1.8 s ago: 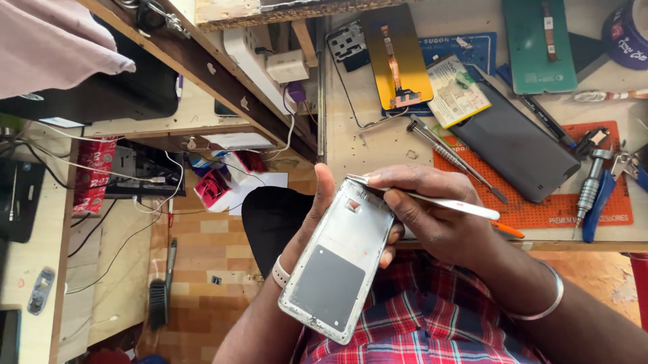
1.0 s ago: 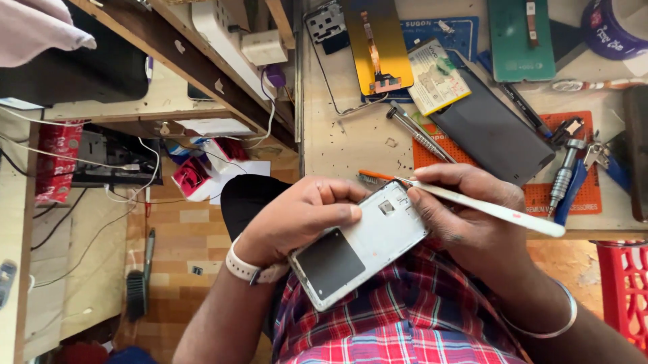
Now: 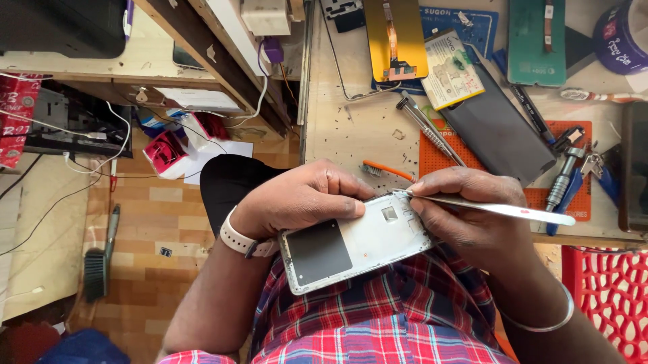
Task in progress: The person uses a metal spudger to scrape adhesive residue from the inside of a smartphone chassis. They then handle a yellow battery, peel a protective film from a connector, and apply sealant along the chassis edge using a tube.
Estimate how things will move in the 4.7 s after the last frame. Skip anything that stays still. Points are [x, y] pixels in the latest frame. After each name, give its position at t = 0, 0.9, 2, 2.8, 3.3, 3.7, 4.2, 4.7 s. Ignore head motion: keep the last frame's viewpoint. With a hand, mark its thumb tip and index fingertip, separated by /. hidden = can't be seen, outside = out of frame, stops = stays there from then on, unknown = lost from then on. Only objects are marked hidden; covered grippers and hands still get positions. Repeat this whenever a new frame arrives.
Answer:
metal tweezers: [486, 206] [483, 195] [490, 186] [477, 176] [480, 164] [471, 175] [474, 185] [470, 188]
right hand: [415, 204]/[416, 189] [410, 203]/[411, 189] [416, 191]/[414, 180] [409, 195]/[409, 183] [412, 188]/[410, 179] [405, 196]/[404, 185] [403, 200]/[401, 186] [400, 202]/[404, 191]

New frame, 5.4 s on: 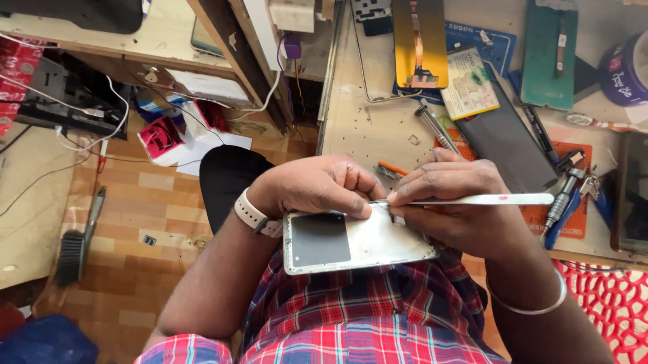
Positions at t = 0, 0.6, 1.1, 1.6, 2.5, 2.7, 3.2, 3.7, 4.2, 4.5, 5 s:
silver smartphone chassis: [360, 237] [363, 235] [362, 236] [362, 236] [371, 237] [370, 240] [376, 236] [380, 224] [382, 226] [379, 229] [381, 234]
metal tweezers: [466, 200] [524, 192] [445, 199] [492, 187] [430, 209] [431, 211] [456, 202] [446, 224] [471, 221] [560, 211] [445, 238]
left hand: [369, 215]/[388, 214] [370, 212]/[387, 210] [370, 212]/[383, 209] [369, 212]/[387, 212] [374, 214]/[394, 209] [371, 217]/[396, 211] [379, 189]/[388, 204] [347, 250]/[358, 160] [338, 230]/[357, 169] [338, 236]/[358, 170] [342, 250]/[359, 179]
right hand: [400, 219]/[402, 201] [442, 191]/[445, 181] [392, 201]/[391, 188] [431, 174]/[429, 163] [395, 202]/[388, 191] [406, 204]/[393, 191] [405, 211]/[408, 192] [415, 212]/[414, 197] [437, 205]/[430, 193] [517, 201]/[511, 188] [413, 230]/[409, 208]

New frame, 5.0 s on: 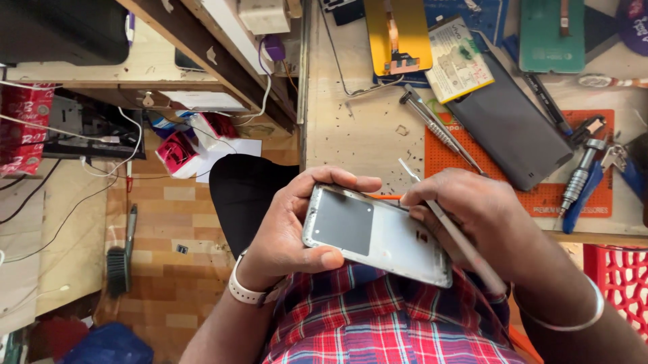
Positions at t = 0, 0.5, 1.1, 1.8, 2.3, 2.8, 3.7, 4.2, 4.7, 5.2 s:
silver smartphone chassis: [378, 235] [381, 235] [378, 244] [385, 233] [382, 241] [380, 249] [375, 248] [373, 255] [383, 256] [380, 253]
metal tweezers: [453, 229] [444, 235] [538, 202] [504, 211] [479, 220] [445, 207] [428, 225] [439, 185] [397, 180] [412, 170]
left hand: [334, 258]/[353, 178] [344, 258]/[360, 184] [324, 266]/[351, 182] [327, 265]/[349, 163] [327, 267]/[356, 178] [324, 255]/[362, 181] [326, 225]/[362, 181] [303, 217]/[362, 179] [343, 227]/[372, 188] [343, 221]/[373, 188]
right hand: [419, 223]/[411, 200] [424, 228]/[413, 209] [480, 197]/[475, 174] [455, 211]/[448, 189] [422, 219]/[424, 199] [409, 184]/[408, 175] [385, 203]/[382, 184] [400, 172]/[391, 151] [373, 175]/[370, 154] [388, 170]/[386, 154]

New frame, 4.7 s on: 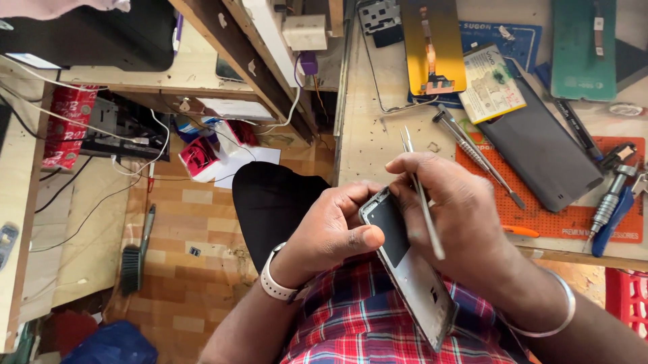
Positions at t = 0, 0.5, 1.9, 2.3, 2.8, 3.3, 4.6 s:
silver smartphone chassis: [407, 268] [404, 265] [420, 261] [428, 252] [427, 249] [429, 248] [436, 255]
metal tweezers: [423, 195] [438, 186] [423, 192] [476, 187] [435, 184] [428, 189] [508, 227]
left hand: [371, 236]/[397, 201] [371, 231]/[397, 201] [395, 201]/[397, 202] [396, 195]/[399, 199] [397, 195]/[398, 196] [401, 194]/[399, 193] [384, 227]/[394, 192]
right hand: [400, 188]/[397, 168] [413, 184]/[412, 169] [427, 195]/[414, 177] [448, 195]/[451, 169] [429, 195]/[423, 170] [436, 192]/[419, 174] [465, 225]/[473, 212]

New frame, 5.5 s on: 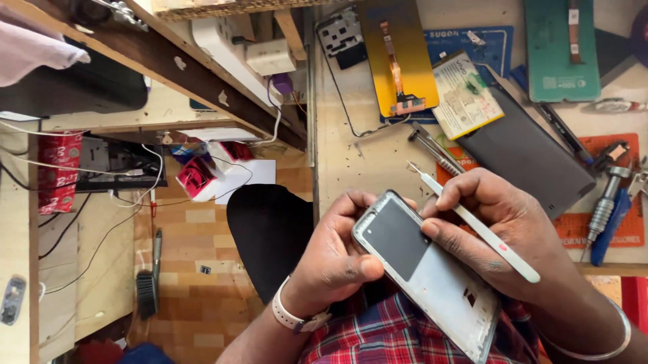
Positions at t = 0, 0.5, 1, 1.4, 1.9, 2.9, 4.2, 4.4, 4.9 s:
silver smartphone chassis: [427, 274] [425, 279] [413, 279] [392, 280] [372, 277] [364, 269] [422, 271] stops
metal tweezers: [474, 222] [484, 212] [484, 214] [482, 214] [478, 199] [590, 110] stops
yellow-backed display panel with flex cable: [398, 59] [398, 59] [398, 59] [398, 59] [398, 59] [398, 59] [377, 110] [349, 183] [399, 176]
left hand: [370, 265]/[381, 204] [358, 256]/[374, 201] [338, 244]/[365, 189] [318, 224]/[376, 196] [292, 190]/[374, 185] [312, 203]/[322, 139] [373, 241]/[332, 147] [386, 211]/[355, 143] [410, 254]/[359, 140]
right hand: [433, 229]/[442, 210] [449, 206]/[460, 194] [449, 214]/[460, 199] [445, 211]/[457, 199] [404, 229]/[430, 155] [470, 247]/[498, 211] [434, 178]/[418, 65] [428, 216]/[380, 122] [449, 90]/[437, 64]

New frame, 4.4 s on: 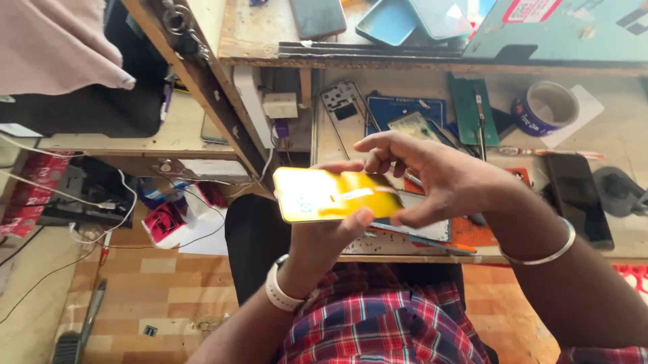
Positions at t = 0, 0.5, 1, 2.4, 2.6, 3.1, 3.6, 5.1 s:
yellow-backed display panel with flex cable: [338, 195] [375, 196] [405, 216] [407, 224] [411, 222] [413, 204] [393, 202] [392, 213]
left hand: [368, 215]/[343, 167] [387, 249]/[349, 160] [373, 161]/[375, 155] [378, 176]/[384, 166] [381, 179]/[387, 165] [371, 170]/[373, 156] [383, 177]/[387, 169] [381, 187]/[390, 174]
right hand: [399, 223]/[362, 151] [408, 138]/[398, 122] [386, 156]/[390, 132] [384, 166]/[384, 160] [383, 167]/[385, 166] [425, 123]/[429, 104] [396, 167]/[400, 122] [398, 182]/[385, 165]

